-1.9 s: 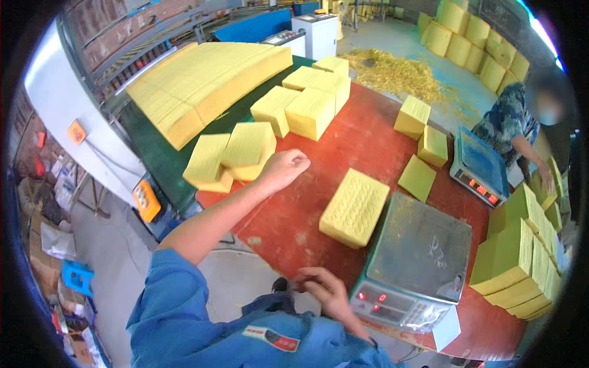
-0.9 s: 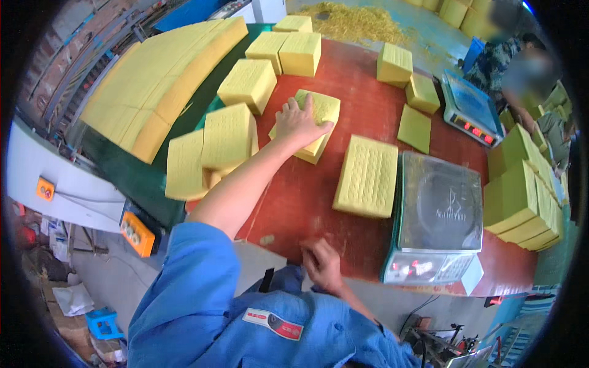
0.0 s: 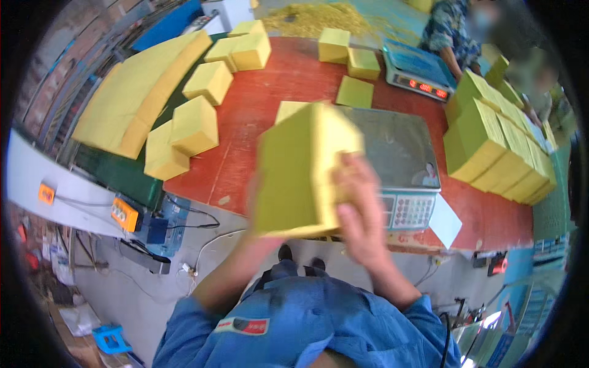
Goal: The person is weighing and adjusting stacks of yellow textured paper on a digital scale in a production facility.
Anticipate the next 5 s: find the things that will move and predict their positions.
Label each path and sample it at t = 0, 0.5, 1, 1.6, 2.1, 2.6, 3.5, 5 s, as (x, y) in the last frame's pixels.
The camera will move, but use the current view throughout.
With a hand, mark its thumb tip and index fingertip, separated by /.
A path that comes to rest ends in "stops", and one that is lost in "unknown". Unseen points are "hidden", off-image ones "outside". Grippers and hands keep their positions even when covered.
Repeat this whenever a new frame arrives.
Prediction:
yellow paper stack: (304, 170) (394, 145) (392, 149) (392, 149) (392, 149) (392, 149) (392, 149) (389, 173)
yellow paper stack: (251, 51) (251, 51) (251, 51) (262, 58) (252, 128) (234, 190) (254, 208) (407, 113)
left hand: (281, 178)/(295, 163) (368, 142)/(382, 149) (257, 61)/(253, 62) (274, 52)/(267, 39) (263, 134)/(254, 99) (210, 213)/(203, 190) (211, 214)/(228, 194) (363, 109)/(380, 114)
right hand: (335, 207)/(335, 174) (416, 159)/(410, 135) (232, 192)/(228, 176) (242, 200)/(243, 187) (246, 193)/(242, 183) (240, 179)/(243, 164) (298, 213)/(299, 196) (432, 125)/(409, 124)

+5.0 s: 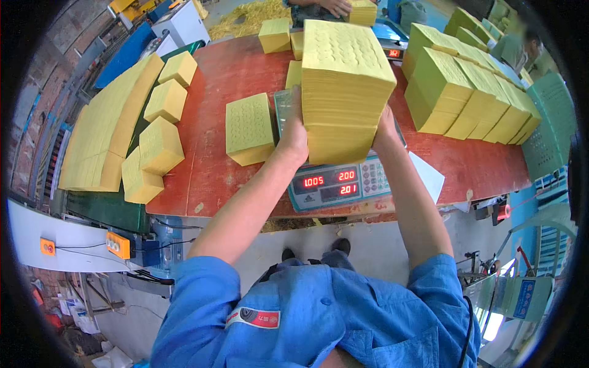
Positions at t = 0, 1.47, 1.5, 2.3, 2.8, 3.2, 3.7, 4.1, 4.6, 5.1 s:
yellow paper stack: (341, 143) (337, 133) (337, 133) (337, 133) (365, 147) (392, 162) (483, 185) (520, 176) (525, 166) (530, 154)
yellow paper stack: (345, 78) (333, 77) (333, 77) (319, 75) (344, 93) (378, 111) (483, 151) (529, 152) (536, 147) (539, 145)
left hand: (294, 87)/(319, 88) (248, 205)/(258, 205) (249, 203)/(259, 203) (287, 31)/(298, 46) (324, 59)/(333, 76) (373, 74)/(375, 92) (492, 142)/(483, 150) (531, 149)/(520, 152) (540, 142)/(530, 144) (542, 153)/(533, 142)
right hand: (375, 83)/(356, 89) (385, 228)/(374, 222) (386, 227)/(374, 221) (363, 74)/(351, 71) (399, 138)/(392, 130) (396, 167)/(376, 161) (491, 181)/(478, 180) (514, 189)/(517, 186) (511, 168)/(517, 171) (514, 168)/(519, 164)

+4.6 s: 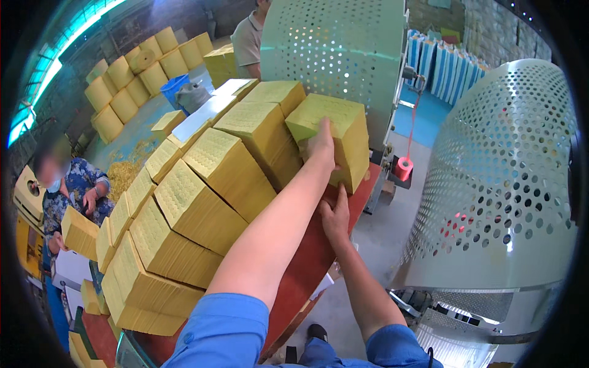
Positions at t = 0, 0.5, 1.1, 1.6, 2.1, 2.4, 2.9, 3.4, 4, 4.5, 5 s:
yellow paper stack: (342, 169) (329, 158) stops
yellow paper stack: hidden hidden hidden hidden outside outside outside outside (118, 365) outside outside
left hand: (326, 117)/(323, 131) (332, 143)/(312, 140) outside unknown
right hand: (324, 203)/(341, 185) (328, 198)/(333, 180) outside/(162, 355) unknown

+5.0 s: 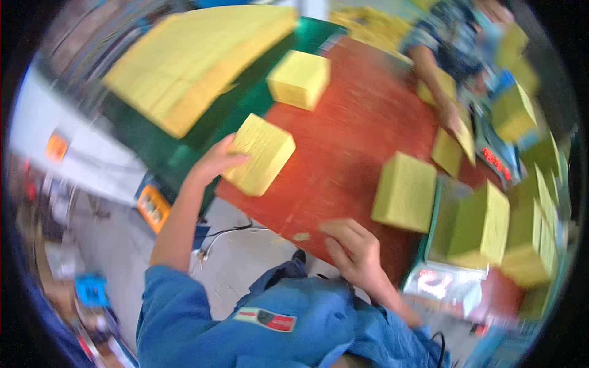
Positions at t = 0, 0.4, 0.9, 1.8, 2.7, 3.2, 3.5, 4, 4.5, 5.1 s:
yellow paper stack: (480, 226) (480, 226) (480, 226) (480, 226) (480, 226) (463, 244) stops
yellow paper stack: (258, 155) (322, 231) (327, 272) (536, 225) (512, 216) stops
left hand: (249, 161)/(246, 142) (292, 215)/(291, 179) (287, 273)/(295, 252) (543, 207)/(536, 198) (521, 191)/(499, 183) (482, 197)/(482, 193) (427, 245)/(434, 222) (404, 293)/(421, 266) (424, 286)/(437, 264) (442, 197)/(445, 195)
right hand: (328, 241)/(323, 228) (321, 225)/(332, 201) (333, 269)/(349, 253) (538, 227)/(528, 208) (513, 219)/(506, 208) (511, 233)/(500, 214) (498, 289)/(495, 264) (476, 322)/(472, 303) (472, 323)/(467, 305) (465, 315)/(451, 300)

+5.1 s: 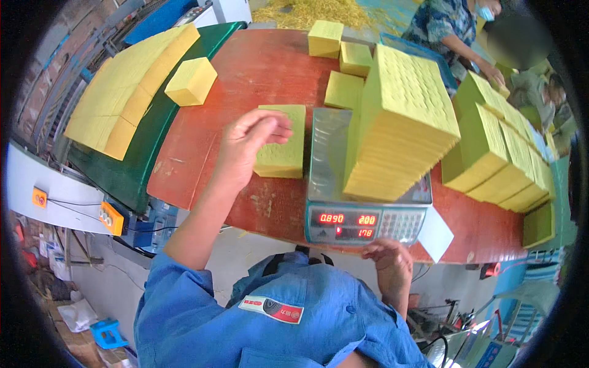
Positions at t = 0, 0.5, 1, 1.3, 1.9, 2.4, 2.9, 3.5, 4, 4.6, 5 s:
yellow paper stack: (380, 170) (380, 170) (380, 170) (380, 170) (380, 170) (380, 170) (380, 170) (380, 170) (380, 170) (363, 174) (380, 191)
yellow paper stack: (405, 110) (405, 110) (405, 110) (405, 110) (405, 110) (405, 110) (405, 110) (405, 110) (405, 110) (379, 109) (390, 136)
thin bunch of yellow paper sheets: hidden (279, 134) (277, 133) (280, 161) (344, 88) (418, 78) (410, 82) (420, 86) (406, 86) (393, 86) (395, 119)
left hand: (269, 118)/(281, 116) (277, 156)/(278, 145) (279, 160)/(275, 157) (274, 188)/(273, 185) (280, 104)/(296, 104) (394, 62)/(384, 75) (376, 68)/(367, 83) (342, 84)/(333, 116) (348, 92)/(338, 121) (389, 84)/(387, 99) (384, 108)/(380, 119)
right hand: (402, 257)/(379, 240) (385, 235)/(363, 221) (368, 240)/(349, 227) (325, 195)/(314, 186) (394, 155)/(389, 129) (451, 104)/(451, 83) (444, 109)/(445, 89) (470, 149)/(465, 128) (466, 162)/(463, 144) (415, 122)/(396, 114) (417, 199)/(410, 187)

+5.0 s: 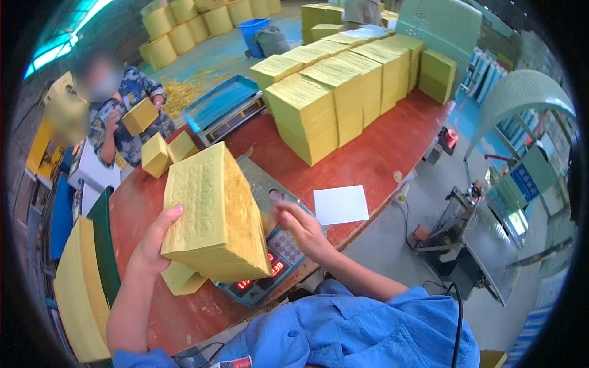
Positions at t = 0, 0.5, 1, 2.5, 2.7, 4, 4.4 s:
yellow paper stack: (245, 244) (296, 238) (411, 137) (428, 87) stops
yellow paper stack: (207, 210) (251, 211) (393, 130) (437, 69) stops
thin bunch of yellow paper sheets: (195, 201) (232, 207) (390, 127) hidden hidden hidden hidden
left hand: (177, 206)/(196, 204) (216, 214)/(235, 205) (392, 123)/(392, 128) (435, 82)/(430, 82) (417, 110)/(403, 95) outside outside
right hand: (282, 216)/(275, 210) (312, 233)/(295, 232) (424, 147)/(413, 148) (446, 106)/(444, 100) (424, 112)/(412, 101) outside/(186, 367) outside

